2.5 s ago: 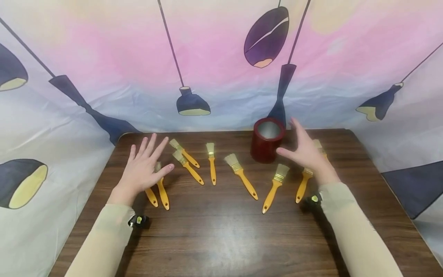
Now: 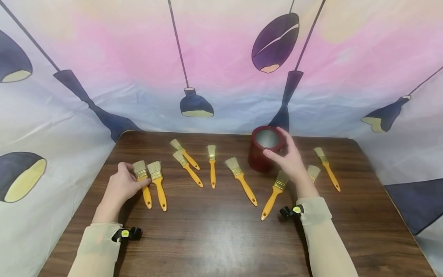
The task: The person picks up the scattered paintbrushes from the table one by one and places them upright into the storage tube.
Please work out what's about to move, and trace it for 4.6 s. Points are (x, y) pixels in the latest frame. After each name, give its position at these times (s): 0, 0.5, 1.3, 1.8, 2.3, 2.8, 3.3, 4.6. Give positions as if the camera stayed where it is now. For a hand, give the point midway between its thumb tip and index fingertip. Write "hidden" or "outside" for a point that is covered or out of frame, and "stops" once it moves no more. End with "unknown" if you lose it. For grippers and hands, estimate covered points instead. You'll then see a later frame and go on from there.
yellow-handled paintbrush: (144, 185) (139, 180) (137, 166) (146, 164) (164, 151) (213, 120) (250, 113) (264, 142)
left hand: (133, 175) (133, 176) (131, 168) (140, 167) (160, 151) (209, 124) (246, 116) (253, 137)

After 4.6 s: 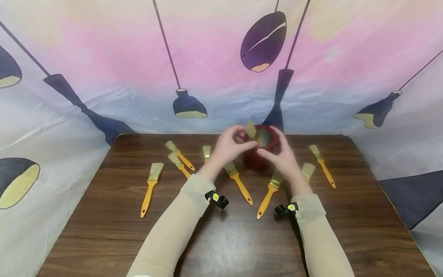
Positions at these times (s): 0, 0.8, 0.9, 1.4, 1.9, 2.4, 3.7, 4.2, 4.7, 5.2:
yellow-handled paintbrush: (151, 189) (151, 189) (151, 189) (151, 189) (151, 189) (146, 189) (146, 184) (162, 171) (187, 145) (212, 125)
left hand: (247, 136) (236, 137) (232, 138) (187, 152) (151, 171) (143, 185) (144, 184) (159, 171) (181, 146) (206, 126)

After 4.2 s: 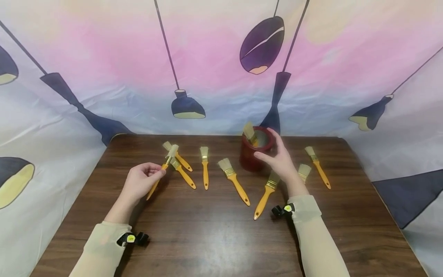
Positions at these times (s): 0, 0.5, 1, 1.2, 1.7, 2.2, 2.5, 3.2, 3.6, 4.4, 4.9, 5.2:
yellow-handled paintbrush: (162, 172) (187, 146) (211, 126) (216, 122) (233, 116) (246, 133) (247, 137) (251, 141) stops
left hand: (157, 172) (179, 147) (205, 127) (211, 122) (229, 118) (240, 133) (241, 136) (243, 136) (238, 137) (177, 146) (165, 158) (165, 161)

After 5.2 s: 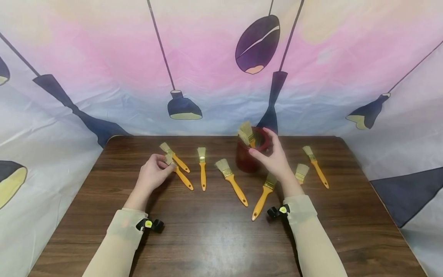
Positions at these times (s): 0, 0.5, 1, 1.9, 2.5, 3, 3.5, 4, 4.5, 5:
yellow-handled paintbrush: (178, 172) (179, 173) (161, 174) (158, 161) (206, 136) (238, 118) (247, 135) (249, 141) stops
left hand: (162, 162) (167, 165) (155, 171) (155, 159) (202, 134) (235, 117) (242, 134) (237, 139) (225, 139) (172, 146)

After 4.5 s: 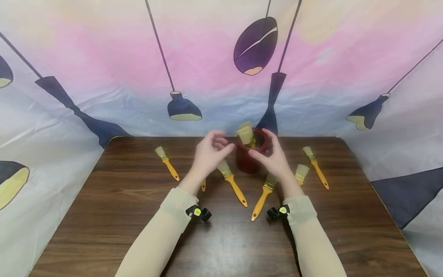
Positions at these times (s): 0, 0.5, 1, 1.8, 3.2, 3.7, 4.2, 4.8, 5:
yellow-handled paintbrush: (167, 163) (167, 163) (164, 164) (159, 166) (205, 134) (234, 122) (243, 135) (248, 142) (248, 141)
left hand: (224, 140) (172, 147) (155, 159) (156, 167) (201, 137) (231, 124) (237, 138) (239, 142) (238, 142)

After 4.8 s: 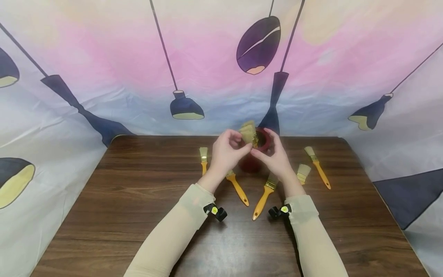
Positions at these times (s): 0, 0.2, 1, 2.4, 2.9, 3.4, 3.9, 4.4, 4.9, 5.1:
yellow-handled paintbrush: (204, 167) (204, 167) (204, 167) (195, 165) (194, 157) (190, 141) (231, 120) (248, 135) (250, 143) (251, 143)
left hand: (241, 142) (240, 141) (195, 155) (193, 168) (194, 159) (200, 143) (230, 121) (241, 137) (242, 143) (239, 143)

